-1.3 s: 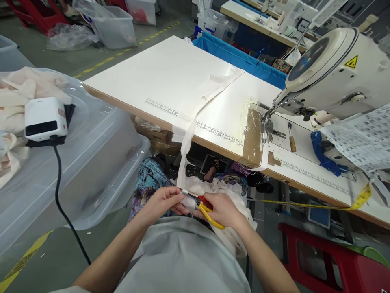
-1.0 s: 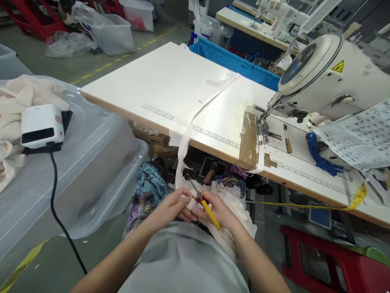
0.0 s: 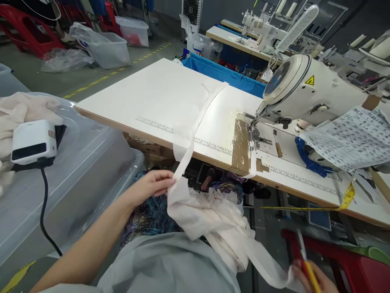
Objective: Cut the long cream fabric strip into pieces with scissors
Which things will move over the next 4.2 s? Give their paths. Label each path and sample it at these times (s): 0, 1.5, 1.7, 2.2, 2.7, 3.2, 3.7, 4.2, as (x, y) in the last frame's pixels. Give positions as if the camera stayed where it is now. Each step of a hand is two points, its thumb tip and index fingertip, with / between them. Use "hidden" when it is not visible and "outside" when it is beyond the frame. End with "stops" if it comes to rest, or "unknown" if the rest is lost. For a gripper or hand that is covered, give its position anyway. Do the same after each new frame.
scissors with yellow and red handles: hidden (198, 201) (196, 200) (219, 215) (221, 219) (215, 222) (210, 222) (208, 220)
long cream fabric strip: (178, 181) (178, 182) (178, 182) (182, 164) (173, 183) (192, 207) (191, 207) (191, 211)
left hand: (178, 179)/(178, 184) (179, 191)/(176, 199) (180, 191)/(178, 198) (180, 182)/(190, 180) (194, 209)/(191, 214) (197, 200)/(194, 208) (193, 199)/(188, 208) (193, 203)/(186, 213)

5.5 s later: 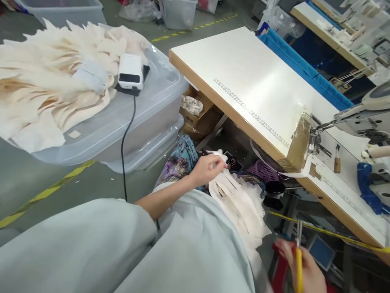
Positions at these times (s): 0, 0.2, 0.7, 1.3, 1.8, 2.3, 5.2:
scissors with yellow and red handles: (267, 214) (272, 218) (259, 206) (245, 202) (243, 195) (241, 196) (344, 168)
long cream fabric strip: (219, 159) (248, 195) (222, 211) (226, 188) (229, 183) (227, 183) (285, 172)
left hand: (221, 164)/(224, 170) (245, 213)/(233, 221) (231, 206)/(230, 199) (234, 170)/(229, 177) (240, 170)/(233, 177) (239, 171)/(230, 179) unknown

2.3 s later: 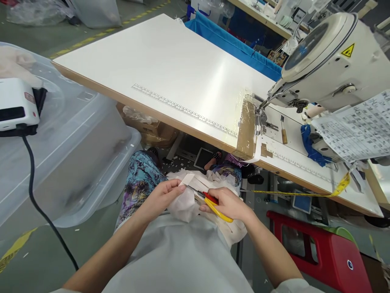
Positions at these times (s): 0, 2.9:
scissors with yellow and red handles: (210, 201) (292, 136)
long cream fabric strip: (184, 200) (236, 167)
right hand: (198, 208)/(216, 204) (328, 176)/(313, 180)

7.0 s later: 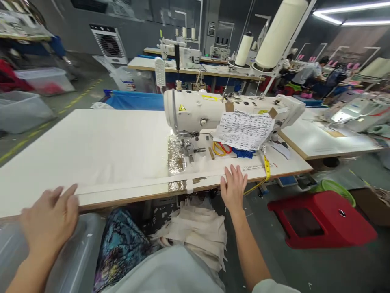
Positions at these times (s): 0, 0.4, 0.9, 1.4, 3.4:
long cream fabric strip: (149, 184) (152, 183) (125, 213) (125, 219) (125, 219)
left hand: (74, 193)/(74, 186) (77, 199)/(75, 189) (60, 231)/(60, 229) (134, 240)/(142, 231) unknown
right hand: (223, 178)/(224, 168) (220, 185)/(221, 172) (206, 203)/(198, 199) (202, 237)/(202, 242) (233, 157)/(229, 155)

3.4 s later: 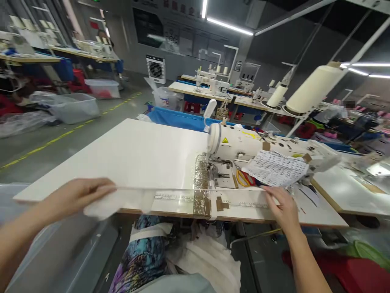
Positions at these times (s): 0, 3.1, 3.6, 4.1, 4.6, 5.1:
cream fabric piece with band: (183, 192) (202, 200) (203, 198) (185, 197) (183, 204) (174, 200)
right hand: (265, 193)/(259, 190) (244, 212)/(243, 201) (251, 209)/(251, 199) (229, 212)/(225, 201) (224, 215)/(225, 207) (217, 235)/(211, 232)

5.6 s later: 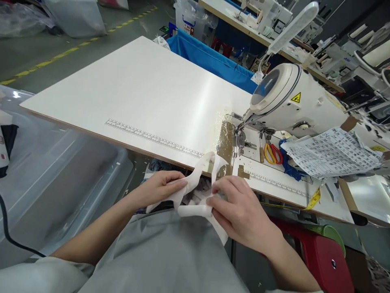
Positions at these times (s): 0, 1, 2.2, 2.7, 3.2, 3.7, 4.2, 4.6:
cream fabric piece with band: (198, 175) (194, 189) (191, 201) (193, 197) (197, 190) (195, 187) (198, 205) (196, 205)
left hand: (190, 181)/(184, 190) (198, 190)/(184, 194) (199, 188)/(182, 191) (199, 188)/(184, 193) (192, 184)/(181, 191) (190, 179)/(179, 184) (203, 198)/(189, 204) (189, 201)/(174, 205)
right hand: (215, 202)/(210, 207) (203, 187)/(203, 190) (200, 186)/(204, 190) (204, 186)/(208, 189) (222, 186)/(225, 188) (222, 184)/(222, 176) (197, 200)/(206, 205) (208, 202)/(215, 205)

